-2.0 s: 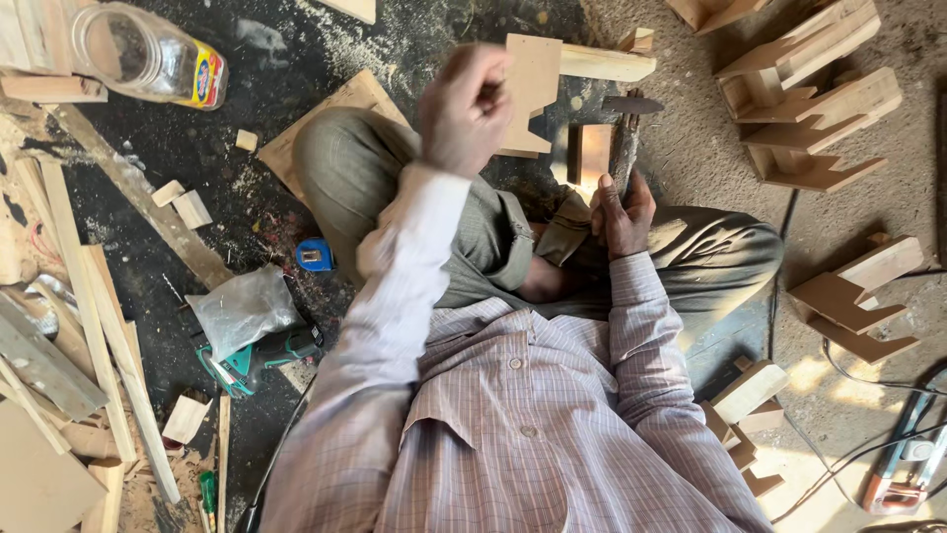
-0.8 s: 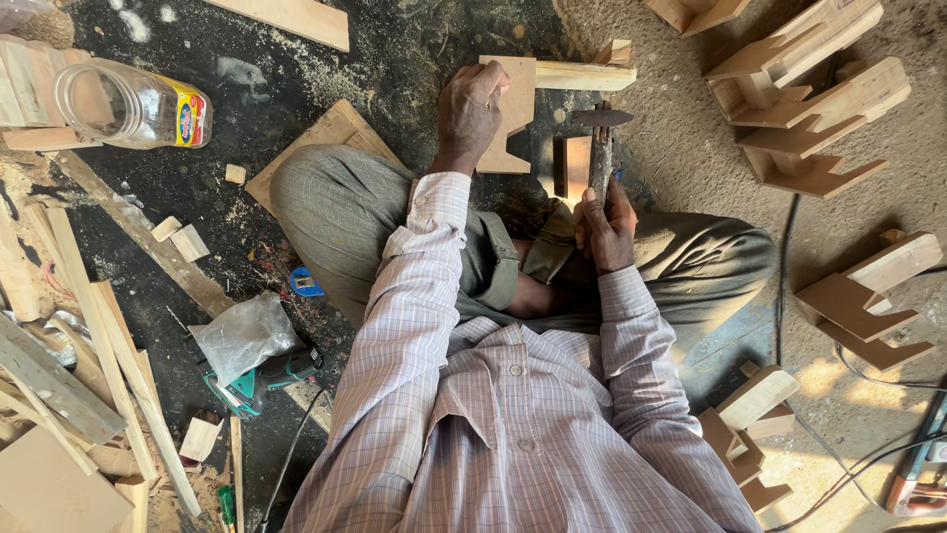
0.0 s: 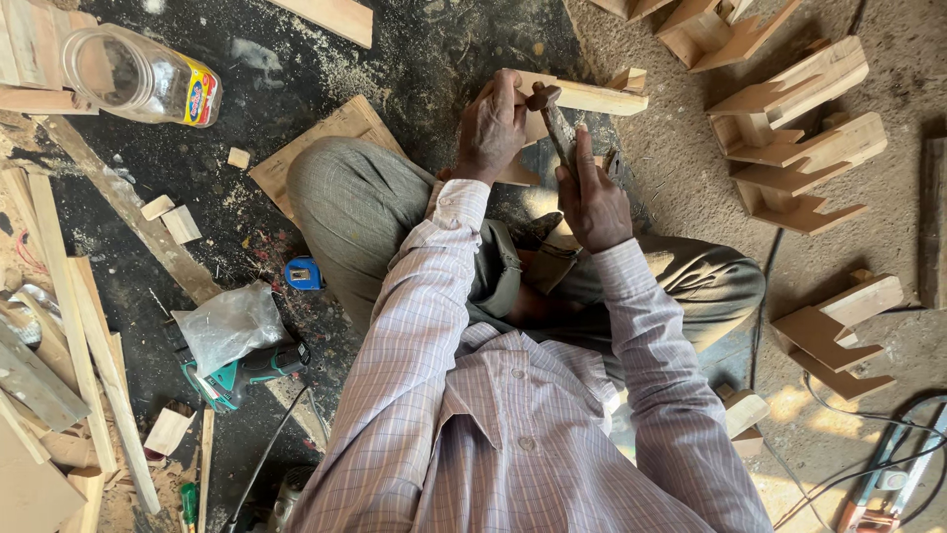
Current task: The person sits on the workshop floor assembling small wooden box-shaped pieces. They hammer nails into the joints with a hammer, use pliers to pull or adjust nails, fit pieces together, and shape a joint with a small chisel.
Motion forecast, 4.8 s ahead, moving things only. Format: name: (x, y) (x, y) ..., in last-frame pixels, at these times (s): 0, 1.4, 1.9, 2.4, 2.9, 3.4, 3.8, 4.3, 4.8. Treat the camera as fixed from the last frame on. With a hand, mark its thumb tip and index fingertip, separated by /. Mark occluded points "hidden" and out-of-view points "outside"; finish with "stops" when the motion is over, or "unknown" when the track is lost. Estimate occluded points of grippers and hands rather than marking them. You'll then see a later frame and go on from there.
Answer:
hammer with wooden handle: (559, 130) (564, 114) (586, 123) (589, 105) (583, 102) (565, 99) (602, 109) (594, 100) (584, 93)
wooden assembly with notched side panels: (559, 101) (566, 91) (564, 97) (569, 82) (563, 79) (564, 77) (564, 71) (575, 62) (574, 58)
left hand: (526, 100)/(517, 77) (535, 112)/(505, 43) (546, 125)/(514, 48) (542, 129)/(514, 46) (538, 124)/(514, 43) (546, 127)/(513, 46) (467, 91)/(490, 20) (508, 82)/(540, 25) (506, 72)/(537, 26)
right hand: (561, 173)/(586, 128) (566, 158)/(591, 115) (580, 164)/(616, 126) (585, 145)/(608, 115) (580, 137)/(609, 100) (565, 144)/(596, 98) (590, 147)/(626, 114) (589, 142)/(622, 103) (580, 144)/(609, 102)

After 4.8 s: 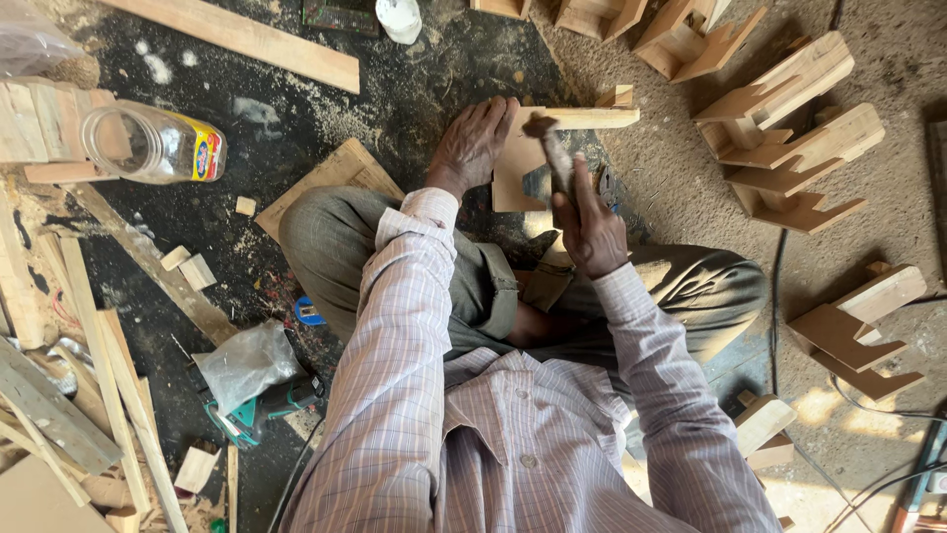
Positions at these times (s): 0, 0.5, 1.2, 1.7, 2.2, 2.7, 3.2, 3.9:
hammer with wooden handle: (558, 157) (596, 158) (551, 161) (601, 155) (550, 158) (603, 159) (579, 152) (558, 163)
right hand: (560, 203)/(582, 163) (593, 194)/(621, 158) (559, 201)/(578, 162) (595, 197)/(624, 163) (561, 203)/(577, 165) (596, 190)/(623, 155) (577, 192)/(606, 152) (572, 201)/(588, 159)

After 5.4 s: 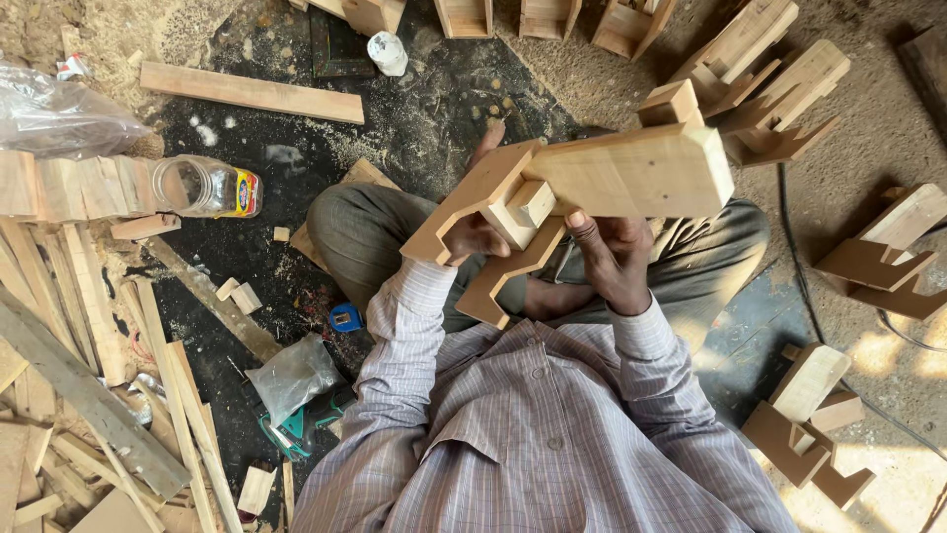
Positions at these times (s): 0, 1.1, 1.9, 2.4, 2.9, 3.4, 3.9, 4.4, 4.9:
hammer with wooden handle: hidden hidden (601, 148) (622, 123) (540, 116) (496, 99) (511, 88) (508, 94) (598, 103)
wooden assembly with notched side panels: (577, 185) (578, 182) (518, 118) (510, 109) (513, 105) stops
left hand: (500, 248)/(497, 136) (504, 240)/(495, 127) (492, 126)/(479, 108) (490, 121)/(465, 110) (493, 121)/(475, 109) (496, 113)/(459, 108) (501, 116)/(480, 110) (496, 119)/(485, 118) (499, 110)/(473, 107)
right hand: (574, 216)/(577, 205) (575, 217)/(580, 198) (588, 174)/(614, 167) (606, 153)/(630, 136) (556, 150)/(565, 105) (524, 129)/(510, 92) (525, 113)/(527, 76) (526, 122)/(523, 82) (593, 136)/(620, 101)

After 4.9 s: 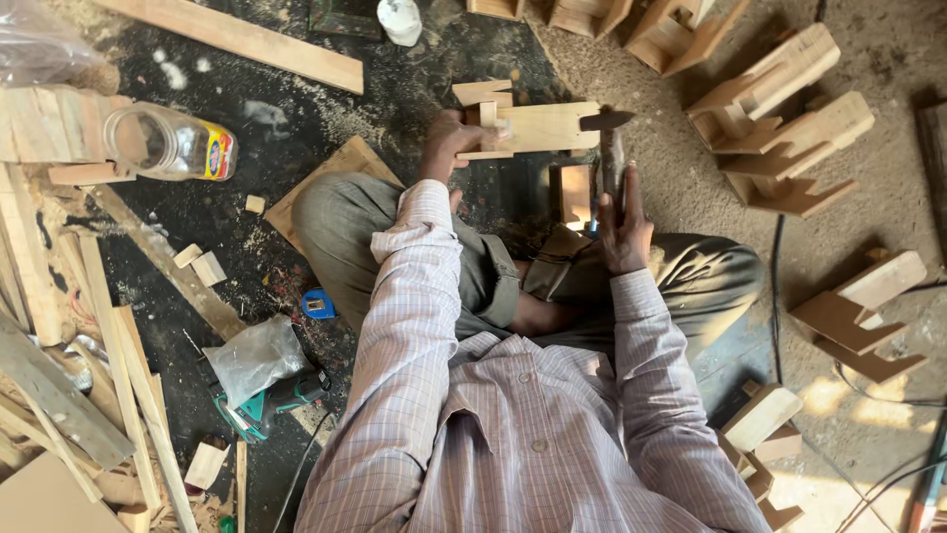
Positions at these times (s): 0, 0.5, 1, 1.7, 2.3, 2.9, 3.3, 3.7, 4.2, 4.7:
hammer with wooden handle: (611, 157) (627, 174) hidden hidden hidden hidden hidden hidden hidden hidden
wooden assembly with notched side panels: (524, 127) (558, 101) (585, 201) (578, 223) (600, 238) (611, 204) (642, 185) (640, 193) (602, 276) (595, 208)
left hand: (503, 135)/(475, 121) (510, 131)/(493, 105) (515, 227)/(521, 190) (529, 252)/(534, 212) (542, 253)/(545, 206) (524, 241)/(531, 207) (491, 227)/(495, 181) (466, 226)/(504, 200) (504, 270)/(516, 228) (514, 257)/(500, 238)
right hand: (600, 191)/(635, 159) (614, 171)/(661, 151) (567, 242)/(583, 214) (561, 251)/(599, 200) (587, 295)/(650, 174) (609, 237)/(609, 185) (629, 220)/(600, 177) (625, 223)/(614, 181) (638, 238)/(594, 162) (641, 256)/(610, 218)

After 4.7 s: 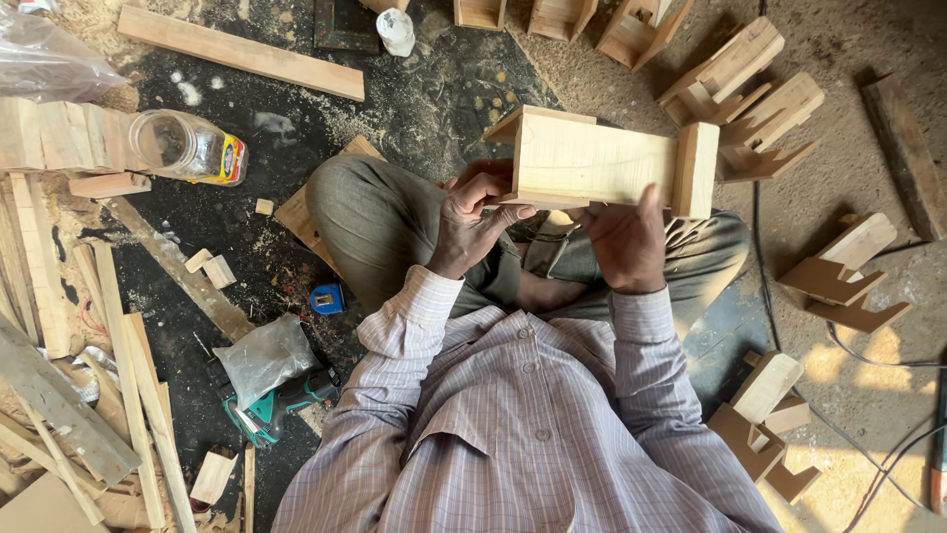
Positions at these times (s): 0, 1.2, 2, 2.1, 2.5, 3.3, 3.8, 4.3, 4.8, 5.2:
wooden assembly with notched side panels: (599, 163) (676, 150) (567, 110) (567, 108) (566, 110) (575, 111) (575, 112) (579, 114) (570, 121) (568, 121)
small reddish wooden block: hidden (535, 134) hidden hidden hidden (510, 142) (510, 142) hidden hidden hidden
left hand: (532, 213)/(518, 198) (530, 151)/(517, 115) (509, 131)/(514, 131) (510, 132)/(515, 129) (513, 137)/(516, 131) (332, 169)/(314, 151) (278, 290)/(270, 285) (293, 292)/(288, 293) (271, 291)/(274, 284) (282, 206)/(277, 203)
right hand: (644, 202)/(612, 175) (700, 164)/(693, 169) (576, 107)/(588, 100) (569, 104)/(578, 102) (558, 111)/(568, 93) (569, 117)/(586, 96) (569, 119)/(589, 106) (568, 119)/(583, 110) (561, 128)/(575, 116) (557, 130)/(575, 113)

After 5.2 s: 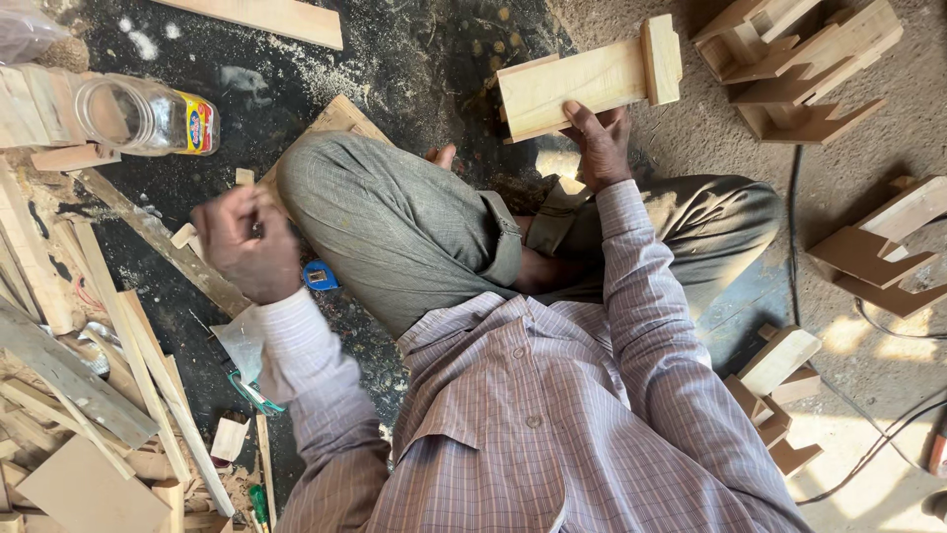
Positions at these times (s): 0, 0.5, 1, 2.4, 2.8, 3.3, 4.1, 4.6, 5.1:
hammer with wooden handle: hidden hidden hidden hidden (636, 121) (684, 179) (582, 131) (606, 128) (581, 135)
wooden assembly with notched side panels: (582, 86) (580, 83) (579, 81) (584, 76) (588, 73) stops
left hand: (260, 199)/(253, 198) (527, 109)/(541, 100) (531, 105)/(538, 100) (536, 111)/(545, 101) (540, 104)/(540, 84) (543, 105)/(535, 74) (543, 105)/(531, 72) stops
right hand: (569, 100)/(592, 73) (568, 98)/(586, 74) (568, 97)/(580, 79) (593, 102)/(635, 76) (615, 128)/(621, 134) (653, 219)/(694, 191) (595, 183)/(614, 133) (603, 176)/(633, 131) (589, 180)/(614, 130)

